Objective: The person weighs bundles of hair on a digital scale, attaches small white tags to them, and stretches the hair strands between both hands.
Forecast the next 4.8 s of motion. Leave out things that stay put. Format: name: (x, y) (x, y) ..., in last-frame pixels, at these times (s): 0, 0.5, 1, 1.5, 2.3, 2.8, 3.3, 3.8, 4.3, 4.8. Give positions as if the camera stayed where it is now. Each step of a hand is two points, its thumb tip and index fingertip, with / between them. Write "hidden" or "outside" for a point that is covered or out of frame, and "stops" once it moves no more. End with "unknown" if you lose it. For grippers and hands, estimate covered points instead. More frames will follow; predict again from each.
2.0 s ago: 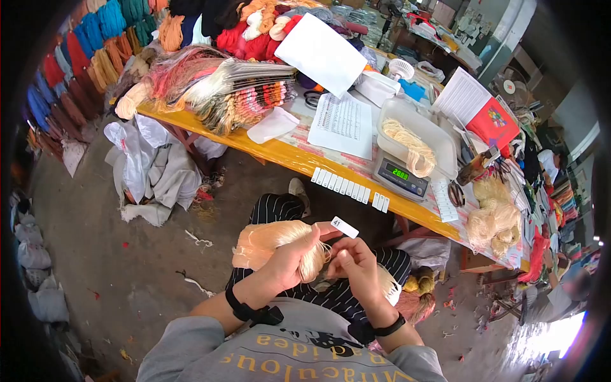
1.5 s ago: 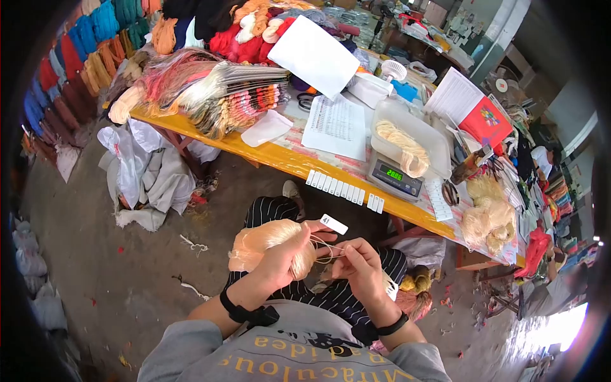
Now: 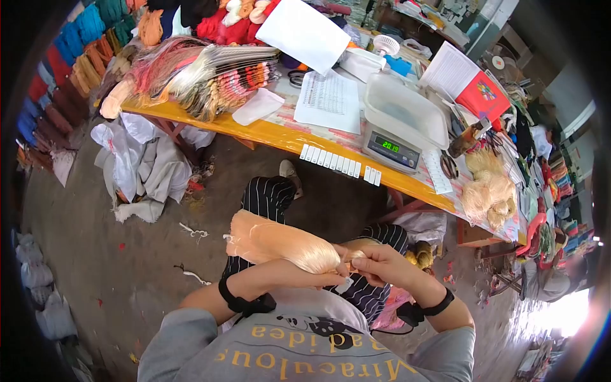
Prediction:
large peach hank of hair: (284, 244) (287, 244) (292, 244) (294, 251) (259, 205) (250, 198) (289, 227) (282, 226) (276, 220) (244, 221)
thin peach hair bundle: (355, 254) (347, 258) (357, 257) (359, 256) (380, 235) (380, 262) hidden hidden hidden hidden
thin peach hair bundle: hidden hidden hidden hidden hidden hidden hidden hidden (327, 228) (351, 234)
small white tag: (344, 285) (355, 259) (355, 263) hidden hidden hidden hidden hidden hidden hidden
left hand: (345, 277)/(345, 279) (348, 264)/(355, 249) (348, 265)/(356, 256) (351, 265)/(355, 261) (276, 193)/(289, 190) (264, 176)/(277, 175) (327, 228)/(334, 239) (330, 232)/(332, 211) (307, 212)/(328, 214) (215, 203)/(215, 211)
right hand: (356, 261)/(355, 271) (358, 264)/(353, 279) (362, 267)/(367, 263) (370, 257)/(360, 273) (466, 278)/(459, 278) (416, 308)/(418, 309) (344, 248)/(337, 230) (314, 244)/(315, 235) (338, 235)/(330, 239) (407, 239)/(401, 247)

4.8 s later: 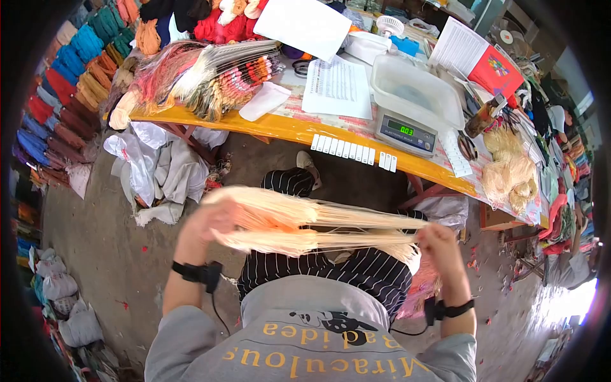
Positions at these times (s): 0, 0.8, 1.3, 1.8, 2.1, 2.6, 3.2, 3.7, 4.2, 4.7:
large peach hank of hair: (256, 218) (170, 226) (235, 239) (219, 230) (230, 208) (278, 218) (270, 217) (245, 225) (224, 263) (222, 243)
thin peach hair bundle: (363, 227) (477, 150) (451, 35) (417, 95) (423, 104) stops
left hand: (226, 202)/(226, 210) (195, 192)/(206, 195) (224, 214)/(230, 221) (222, 204)/(241, 205) (253, 191)/(271, 198) (317, 211)/(337, 210) (295, 194)/(316, 188) (248, 236)/(246, 240) (204, 264)/(202, 261) (215, 225)/(228, 224)

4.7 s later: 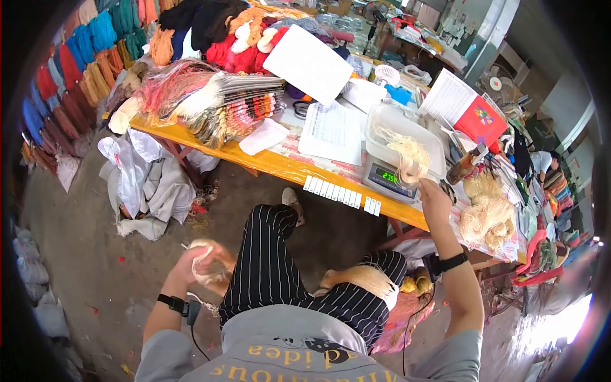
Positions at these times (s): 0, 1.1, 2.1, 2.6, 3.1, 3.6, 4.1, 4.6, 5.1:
large peach hank of hair: (210, 267) (294, 237) (275, 243) (296, 265) (294, 269) (297, 269) (298, 275) (270, 234) (264, 229)
thin peach hair bundle: (409, 155) (409, 155) (405, 183) (357, 288) (346, 286) (356, 285) (357, 285) (367, 263) (358, 280)
small white tag: (377, 208) (337, 248) (332, 254) (344, 307) (356, 284) (356, 288) hidden hidden hidden
left hand: (206, 249)/(218, 250) (342, 243)/(341, 244) (322, 249)/(325, 253) (348, 302)/(352, 298) (350, 292)/(358, 278) (345, 284)/(353, 287) (349, 293)/(354, 279) (289, 231)/(300, 224) (283, 219)/(289, 226)
right hand: (419, 190)/(420, 184) (352, 258)/(347, 255) (373, 260)/(369, 260) (355, 301)/(363, 314) (356, 294)/(353, 305) (359, 293)/(365, 288) (366, 286)/(357, 295) (443, 297)/(437, 302) (419, 320)/(420, 317)

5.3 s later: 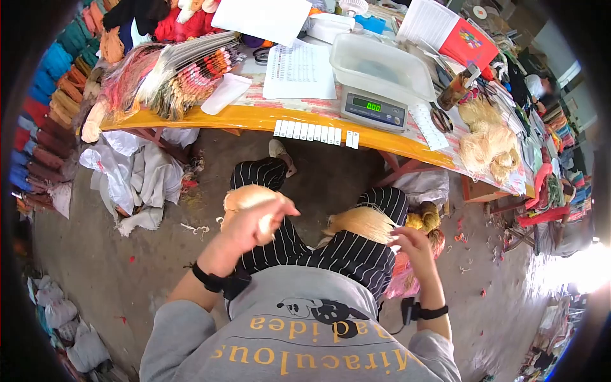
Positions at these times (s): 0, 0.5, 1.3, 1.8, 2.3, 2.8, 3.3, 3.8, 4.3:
large peach hank of hair: (248, 202) (265, 217) (203, 209) (165, 218) (206, 246) (207, 250) (211, 205) (238, 207) (234, 205)
thin peach hair bundle: hidden hidden (347, 220) (408, 212) (401, 21) (386, 41) (372, 65) stops
left hand: (279, 199)/(293, 206) (309, 217)/(325, 213) (149, 190)/(148, 194) (129, 204)/(135, 198) (187, 234)/(184, 237) (189, 230)/(192, 230) (223, 198)/(237, 196) (271, 197)/(295, 193) (258, 186)/(282, 189)
right hand: (399, 240)/(395, 234) (322, 236)/(322, 234) (436, 223)/(432, 229) (475, 194)/(470, 207) unknown

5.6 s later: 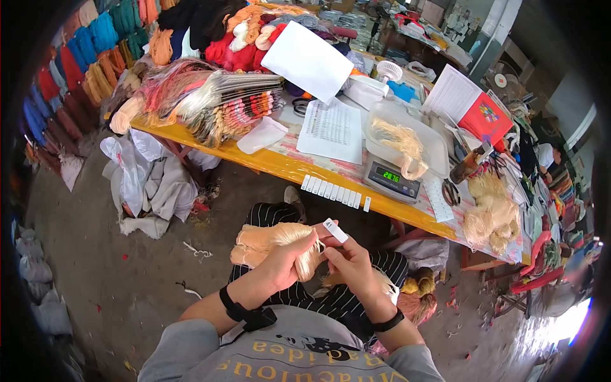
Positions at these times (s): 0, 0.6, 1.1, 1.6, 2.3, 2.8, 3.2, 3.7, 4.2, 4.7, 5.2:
large peach hank of hair: (277, 244) (273, 246) (263, 247) (290, 268) (296, 274) (299, 275) (298, 274) (273, 233) (255, 219) (294, 265) (291, 257)
thin peach hair bundle: (403, 145) (403, 145) (397, 181) (355, 290) (359, 290) (363, 292) (361, 291) (365, 269) (354, 274) hidden hidden
small white tag: (335, 230) (318, 277) (314, 263) (347, 299) (358, 289) (359, 296) hidden hidden hidden hidden hidden
left hand: (312, 230)/(332, 226) (316, 263)/(314, 277) (303, 265)/(310, 263) (344, 302)/(348, 297) (346, 302)/(352, 286) (344, 295)/(352, 281) (349, 298)/(358, 282) (290, 234)/(305, 231) (273, 204)/(278, 199) (341, 271)/(354, 269) (322, 254)/(340, 259)
right hand: (330, 250)/(327, 245) (391, 213)/(394, 201) (362, 257)/(364, 258) (358, 294)/(356, 300) (362, 296)/(366, 295) (368, 294)/(365, 301) (370, 288)/(364, 300) (429, 305)/(423, 308) (432, 326)/(433, 324) (346, 293)/(342, 287) (352, 282)/(347, 283)

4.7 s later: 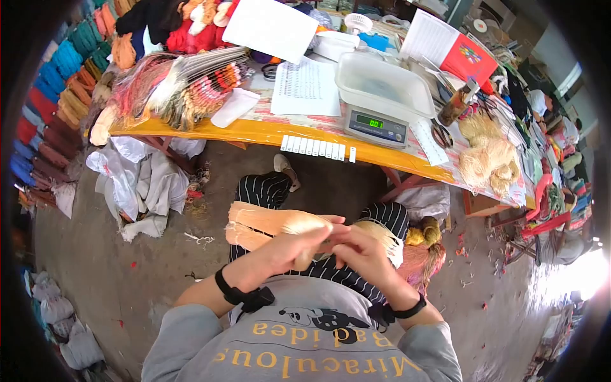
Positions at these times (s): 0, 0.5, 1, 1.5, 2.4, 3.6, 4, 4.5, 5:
large peach hank of hair: (277, 226) (274, 219) (242, 224) (155, 232) (192, 266) (199, 248) (190, 233) (230, 220) (230, 212)
thin peach hair bundle: hidden (330, 225) (344, 238) (412, 237) (406, 27) (372, 93) stops
left hand: (327, 225)/(343, 222) (305, 210)/(327, 213) (209, 197)/(212, 208) (127, 212)/(130, 215) (154, 263)/(153, 262) (195, 244)/(200, 250) (187, 210)/(207, 206) (261, 206)/(282, 200) (249, 194)/(273, 188)
right hand: (339, 249)/(335, 244) (343, 236)/(338, 239) (407, 244)/(403, 252) (492, 225)/(488, 233) unknown

